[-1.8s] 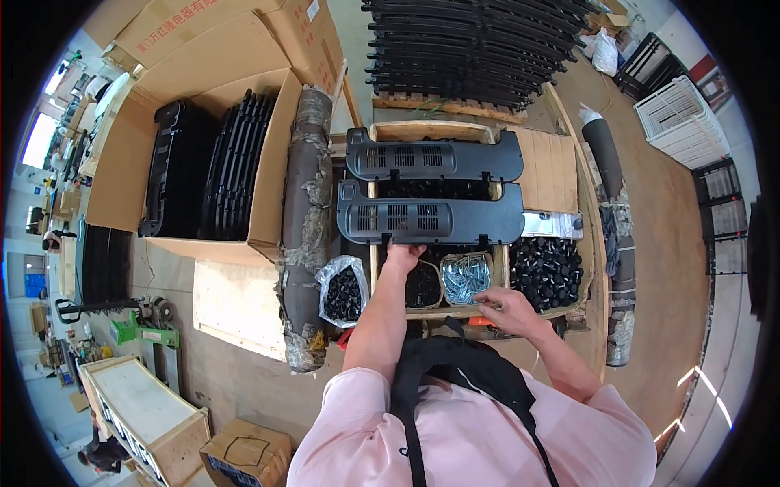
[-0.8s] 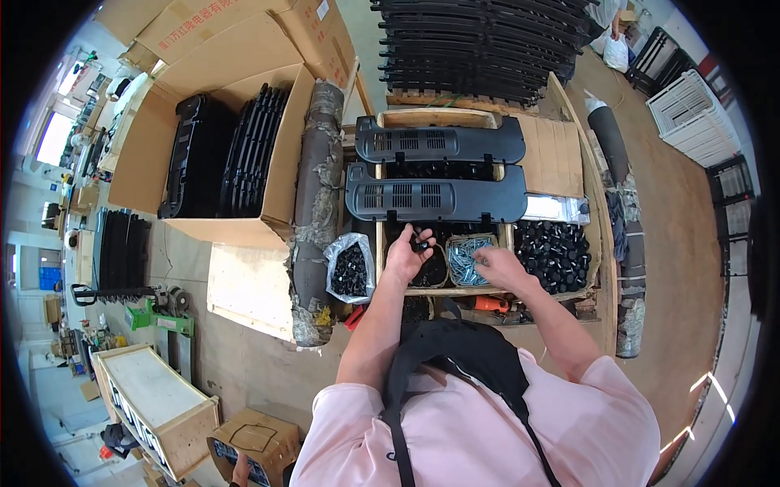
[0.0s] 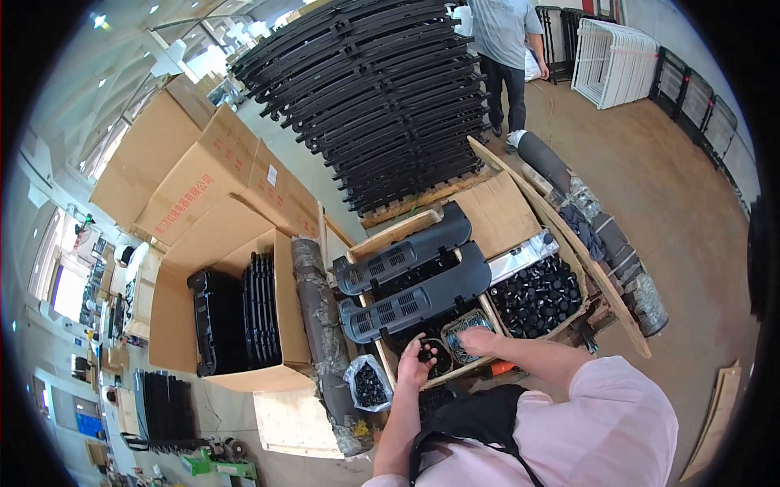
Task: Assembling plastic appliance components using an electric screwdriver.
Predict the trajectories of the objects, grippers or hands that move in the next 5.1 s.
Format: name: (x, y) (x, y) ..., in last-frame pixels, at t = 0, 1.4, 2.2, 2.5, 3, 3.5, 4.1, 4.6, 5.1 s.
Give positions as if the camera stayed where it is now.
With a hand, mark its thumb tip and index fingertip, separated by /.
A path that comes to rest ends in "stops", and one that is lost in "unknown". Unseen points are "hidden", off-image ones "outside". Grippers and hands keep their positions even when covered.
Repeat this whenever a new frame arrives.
handful of black plastic clips: (425, 353) (437, 361) (453, 310) (457, 304) hidden hidden (445, 347) (444, 352) (439, 344)
left hand: (414, 339)/(422, 335) (437, 342)/(440, 345) (461, 313)/(455, 305) (461, 306)/(454, 297) (452, 308)/(442, 302) (450, 305)/(444, 305) (444, 327)/(449, 324) (446, 332)/(451, 329) (447, 334)/(449, 331)
right hand: (463, 346)/(464, 342) (451, 339)/(448, 340) (468, 305)/(467, 303) (468, 300)/(467, 295) (480, 300)/(476, 297) (474, 302)/(472, 307) (458, 316)/(460, 321) (456, 320)/(459, 321) (450, 327)/(453, 326)

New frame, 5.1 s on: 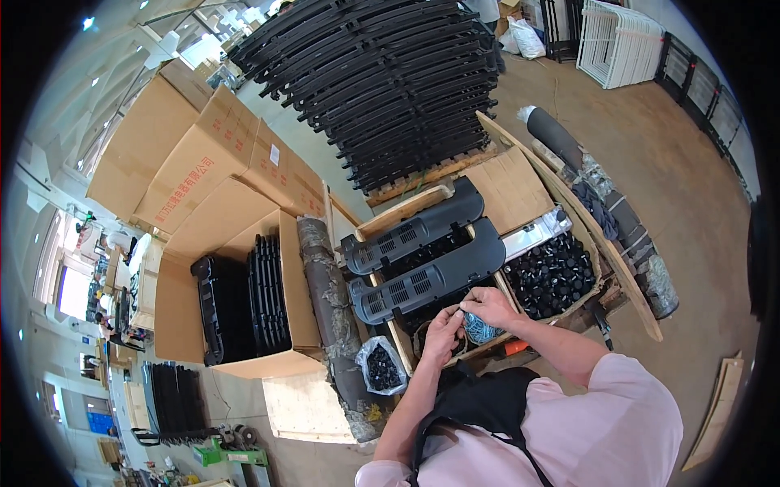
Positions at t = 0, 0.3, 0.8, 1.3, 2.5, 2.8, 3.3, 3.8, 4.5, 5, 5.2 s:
handful of black plastic clips: (452, 323) (448, 318) (406, 315) (396, 312) (400, 317) (402, 319) (412, 306) (405, 274) (386, 264) (379, 278) (376, 284)
left hand: (460, 312)/(462, 309) (451, 321)/(448, 313) (411, 321)/(404, 309) (400, 319)/(394, 308) (392, 330)/(384, 318) (390, 307)/(405, 305) (407, 297)/(412, 293) (408, 279)/(403, 270) (389, 270)/(383, 258) (367, 272)/(370, 268) (362, 275)/(378, 279)
right hand: (464, 305)/(466, 304) (459, 312)/(459, 309) (417, 312)/(418, 306) (408, 310)/(409, 305) (415, 298)/(414, 302) (417, 294)/(415, 296) (423, 288)/(421, 286) (414, 270)/(415, 269) (397, 260)/(396, 257) (398, 256)/(398, 250) (402, 251)/(400, 248)

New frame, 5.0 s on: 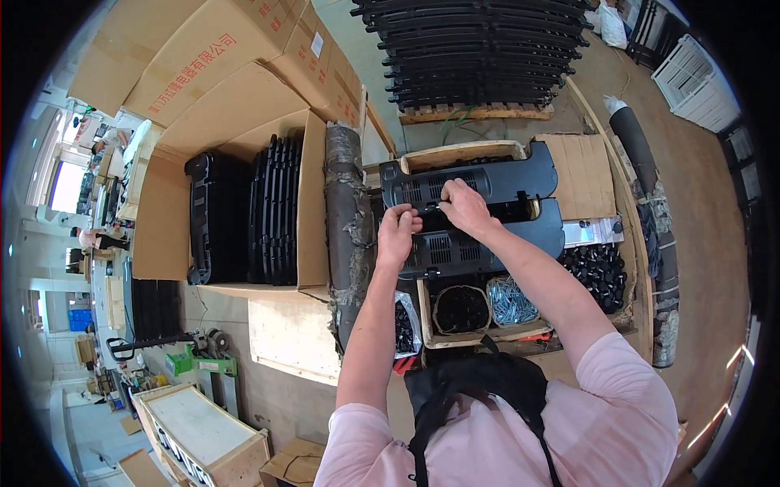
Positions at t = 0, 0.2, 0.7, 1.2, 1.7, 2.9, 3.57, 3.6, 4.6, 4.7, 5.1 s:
handful of black plastic clips: (418, 224) (413, 231) (460, 232) (495, 222) (510, 199) hidden hidden hidden hidden hidden hidden
left hand: (405, 212)/(407, 208) (399, 216)/(416, 225) (463, 225)/(463, 220) (500, 223)/(498, 216) (517, 207)/(515, 192) (423, 270)/(424, 264) (454, 298)/(450, 287) (454, 296)/(447, 285) (450, 271)/(451, 271) (449, 270)/(453, 271) (455, 272)/(468, 274)
right hand: (444, 203)/(446, 197) (450, 199)/(448, 194) (484, 206)/(482, 201) (507, 214)/(506, 209) (526, 201)/(526, 197) (499, 299)/(497, 295) (464, 312)/(462, 306) (464, 311)/(461, 305) (474, 302)/(470, 296) (474, 299)/(469, 293) (466, 302)/(460, 292)

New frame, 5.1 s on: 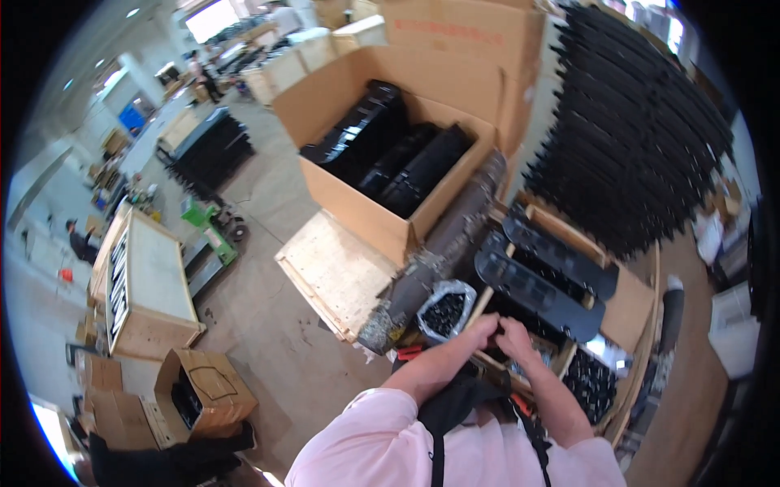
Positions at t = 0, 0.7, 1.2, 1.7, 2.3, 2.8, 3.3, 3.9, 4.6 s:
orange electric screwdriver: (522, 404) (522, 404) (510, 404) (540, 418) (582, 369) (586, 364) (601, 358) (595, 349) (593, 348)
left hand: (498, 313)/(506, 321) (496, 318)/(500, 323) (497, 320)/(499, 327) (504, 319)/(503, 328) (540, 328)/(540, 337) (547, 329)/(547, 339) (549, 330)/(551, 346) (552, 328)/(545, 338) (554, 329)/(546, 341)
right hand: (497, 336)/(497, 326) (515, 412)/(511, 411) (509, 393)/(504, 395) (535, 412)/(541, 402) (568, 361)/(586, 347) (573, 356)/(589, 342) (587, 350)/(603, 338) (582, 341)/(595, 330) (579, 342)/(591, 327)

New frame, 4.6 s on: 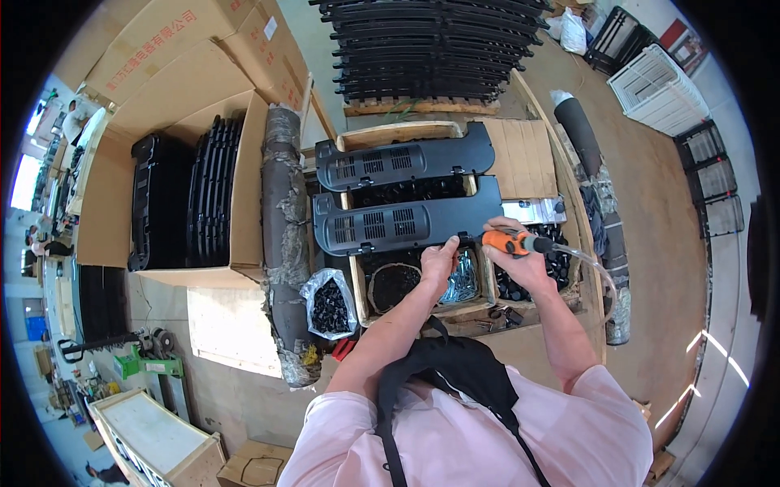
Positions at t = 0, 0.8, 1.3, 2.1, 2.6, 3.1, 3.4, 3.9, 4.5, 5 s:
orange electric screwdriver: (508, 242) (514, 251) (514, 251) (512, 254) (506, 238) (501, 239) (503, 236) (491, 234) (499, 235) (465, 244)
left hand: (455, 236)/(455, 254) (442, 253)/(450, 262) (441, 250)/(449, 258) (449, 246)/(462, 255) (437, 239)/(446, 250) (439, 237)/(447, 249) (439, 238)/(447, 249) (437, 238)/(446, 249) (434, 258)/(441, 258) (403, 263)/(413, 259)
right hand: (486, 249)/(491, 223) (494, 256)/(503, 231) (493, 257)/(500, 232) (490, 259)/(499, 232) (485, 242)/(493, 218) (481, 243)/(488, 218) (480, 242)/(487, 217) (470, 245)/(471, 226) (479, 241)/(484, 214) (446, 253)/(451, 223)

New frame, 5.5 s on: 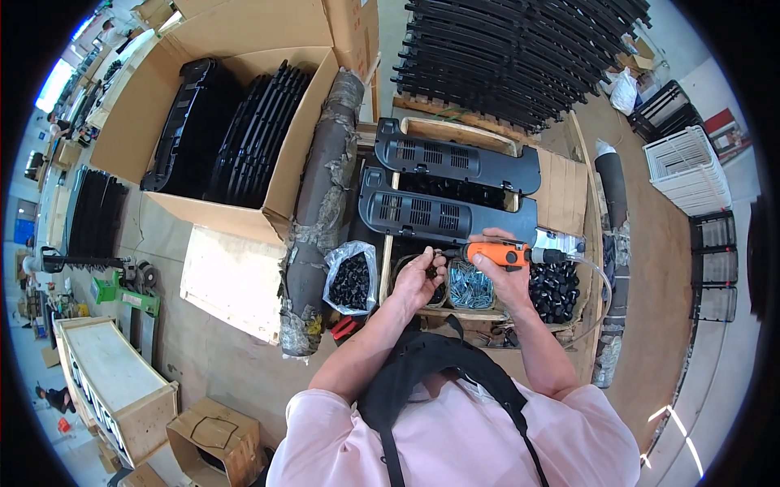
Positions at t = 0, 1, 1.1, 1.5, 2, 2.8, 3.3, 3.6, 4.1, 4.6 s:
orange electric screwdriver: (498, 254) (476, 237) (473, 236) (452, 233) (446, 228) (483, 244) (486, 246) (485, 248) (487, 249) (482, 253)
left hand: (428, 247)/(438, 254) (407, 239)/(430, 248) (405, 234)/(428, 247) (407, 228)/(429, 243) (407, 227)/(427, 243) (420, 251)/(434, 252) (425, 256)/(434, 253) (425, 256)/(431, 254) (424, 251)/(425, 256) (418, 242)/(425, 248)
right hand: (478, 258)/(486, 232) (454, 243)/(462, 217) (449, 241)/(458, 215) (431, 241)/(436, 217) (427, 238)/(427, 211) (462, 251)/(469, 223) (465, 253)/(473, 226) (465, 254)/(473, 227) (466, 256)/(474, 229) (460, 259)/(470, 230)

